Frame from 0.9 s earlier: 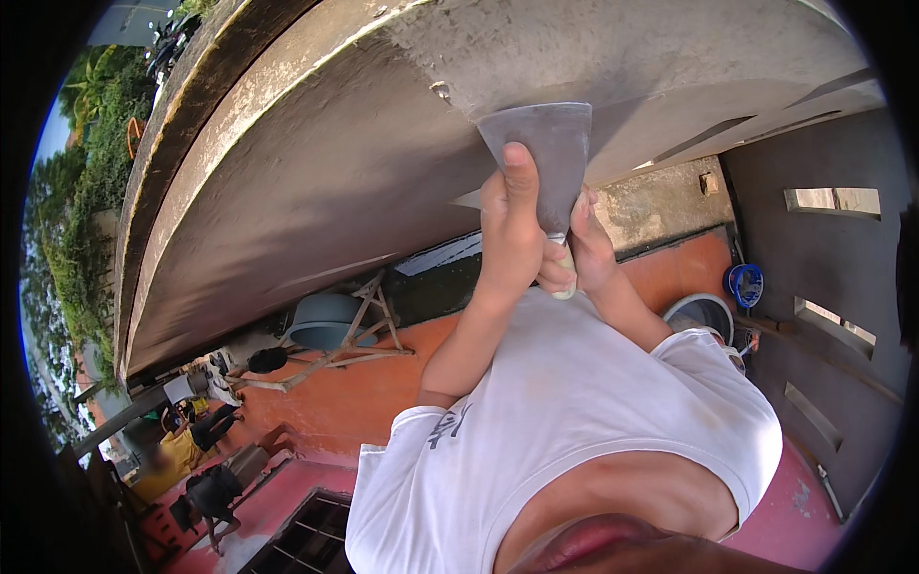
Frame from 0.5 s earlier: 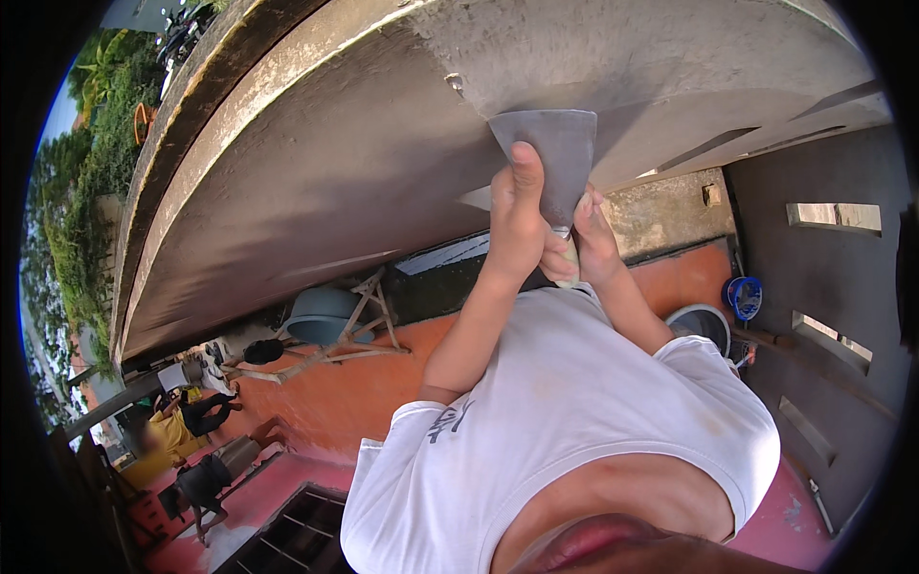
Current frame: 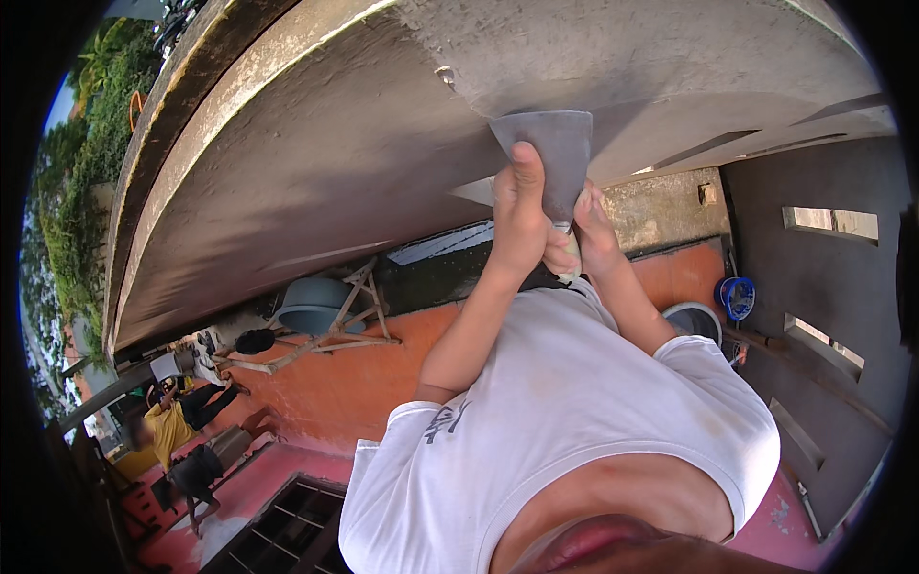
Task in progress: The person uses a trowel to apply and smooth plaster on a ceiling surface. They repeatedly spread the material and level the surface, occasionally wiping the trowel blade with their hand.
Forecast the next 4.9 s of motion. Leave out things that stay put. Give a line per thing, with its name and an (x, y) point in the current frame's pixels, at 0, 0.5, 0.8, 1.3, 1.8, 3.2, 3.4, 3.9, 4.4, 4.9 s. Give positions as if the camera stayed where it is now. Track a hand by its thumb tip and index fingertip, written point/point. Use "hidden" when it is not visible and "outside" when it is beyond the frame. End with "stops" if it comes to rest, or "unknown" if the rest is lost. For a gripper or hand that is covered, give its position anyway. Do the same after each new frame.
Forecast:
metal putty knife with pale green handle: (554, 181) (563, 181) (570, 183) (581, 183) (615, 182) (625, 155) (632, 153) (625, 147) (623, 148) (603, 155)
left hand: (514, 144)/(580, 188) (525, 149)/(585, 186) (535, 149)/(591, 188) (549, 149)/(596, 182) (576, 142)/(630, 188) (556, 128)/(651, 172) (560, 131)/(655, 162) (562, 130)/(652, 167) (561, 128)/(642, 154) (536, 131)/(632, 163)
right hand: (585, 193)/(544, 176) (589, 190)/(552, 173) (598, 190)/(563, 174) (608, 191)/(573, 171) (641, 192)/(595, 172) (652, 170)/(626, 162) (653, 165)/(629, 145) (650, 161)/(629, 158) (648, 162)/(627, 173) (634, 163)/(626, 198)

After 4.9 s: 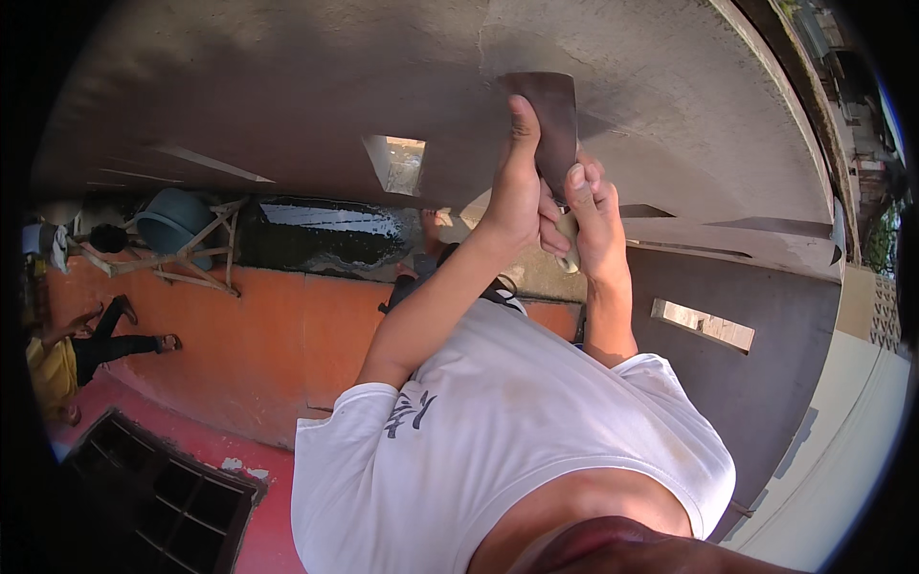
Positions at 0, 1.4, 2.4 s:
metal putty knife with pale green handle: (551, 151) (503, 142) (487, 150)
left hand: (506, 100)/(572, 171) (495, 87)/(516, 148) (331, 307)/(340, 303)
right hand: (579, 168)/(552, 199) (526, 163)/(489, 146) (513, 154)/(472, 190)

